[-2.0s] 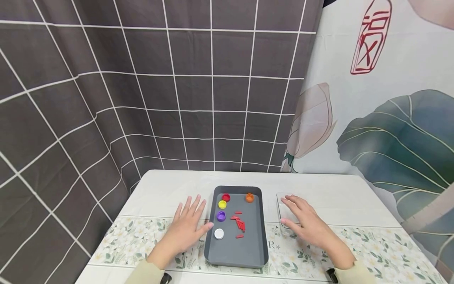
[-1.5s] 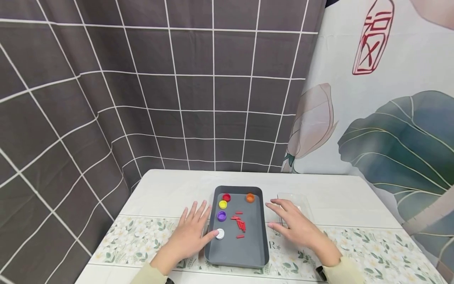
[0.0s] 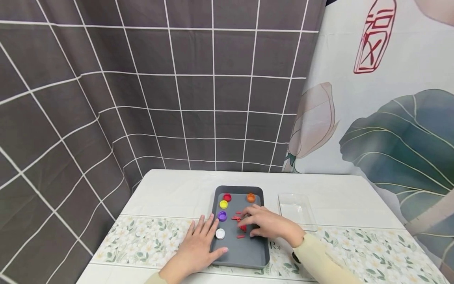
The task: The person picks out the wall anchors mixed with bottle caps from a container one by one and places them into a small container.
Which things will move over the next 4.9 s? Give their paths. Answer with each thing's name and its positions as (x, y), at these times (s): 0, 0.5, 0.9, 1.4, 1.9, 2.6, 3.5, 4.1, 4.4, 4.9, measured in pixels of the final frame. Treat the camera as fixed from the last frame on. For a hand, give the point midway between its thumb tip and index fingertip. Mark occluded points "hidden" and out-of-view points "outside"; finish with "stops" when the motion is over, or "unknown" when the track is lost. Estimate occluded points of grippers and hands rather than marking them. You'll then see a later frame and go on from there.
red wall anchor: (241, 237) (241, 237) (241, 237) (241, 236) (241, 237) (241, 237) (241, 233) (254, 219) (266, 212) (287, 207)
right hand: (246, 233) (242, 237) (242, 238) (243, 239) (243, 240) (242, 241) (243, 233) (259, 221) (270, 214) (292, 208)

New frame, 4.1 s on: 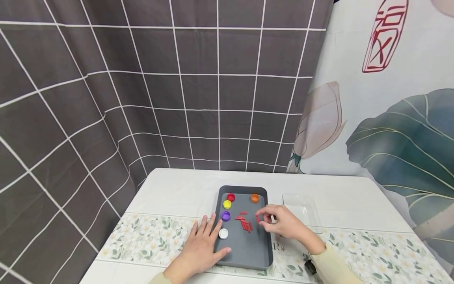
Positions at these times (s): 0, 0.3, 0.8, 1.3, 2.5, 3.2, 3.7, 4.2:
red wall anchor: (258, 219) (270, 213) (291, 208) (300, 204) hidden (296, 214) stops
right hand: (262, 222) (274, 215) (296, 210) (305, 207) (281, 211) (261, 221) (255, 227) (253, 229)

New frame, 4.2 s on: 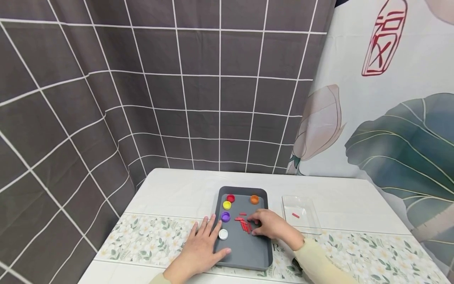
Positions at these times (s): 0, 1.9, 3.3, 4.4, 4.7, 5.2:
red wall anchor: (250, 227) (259, 213) (306, 206) (304, 224) stops
right hand: (253, 229) (263, 216) (311, 208) (299, 209) (285, 211) (271, 217)

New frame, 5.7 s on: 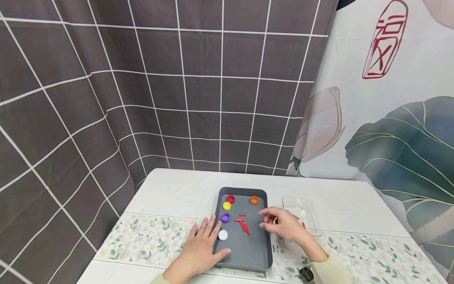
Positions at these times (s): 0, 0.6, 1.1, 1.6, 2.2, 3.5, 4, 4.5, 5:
red wall anchor: (248, 231) (248, 231) (248, 231) (248, 230) (248, 231) (262, 218) (276, 213) (289, 210) (299, 207)
right hand: (263, 222) (254, 229) (251, 233) (251, 235) (251, 235) (265, 222) (280, 216) (293, 213) (303, 210)

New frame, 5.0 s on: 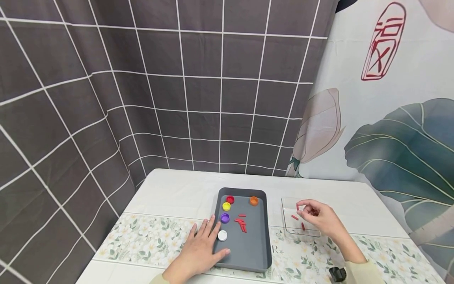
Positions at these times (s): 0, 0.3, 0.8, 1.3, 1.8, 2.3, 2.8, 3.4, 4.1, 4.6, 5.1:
red wall anchor: (298, 207) (298, 208) (293, 224) stops
right hand: (302, 211) (303, 210) (301, 209) (283, 213) (268, 217) (259, 222) (249, 230) (248, 232) (249, 233) (249, 233) (253, 235)

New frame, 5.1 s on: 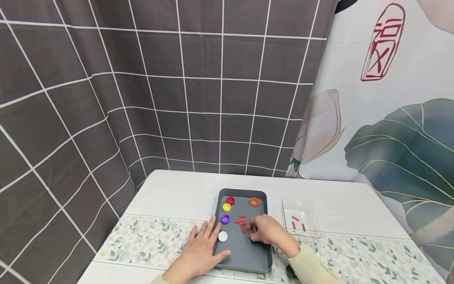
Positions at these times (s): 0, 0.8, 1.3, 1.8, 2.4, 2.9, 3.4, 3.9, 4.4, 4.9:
red wall anchor: (249, 232) (257, 219) (278, 213) (289, 212) (298, 208) (296, 211) (293, 211) (290, 212) stops
right hand: (253, 236) (262, 223) (283, 217) (294, 214) (303, 211) (302, 208) (288, 210) (266, 217) (255, 223) (249, 231)

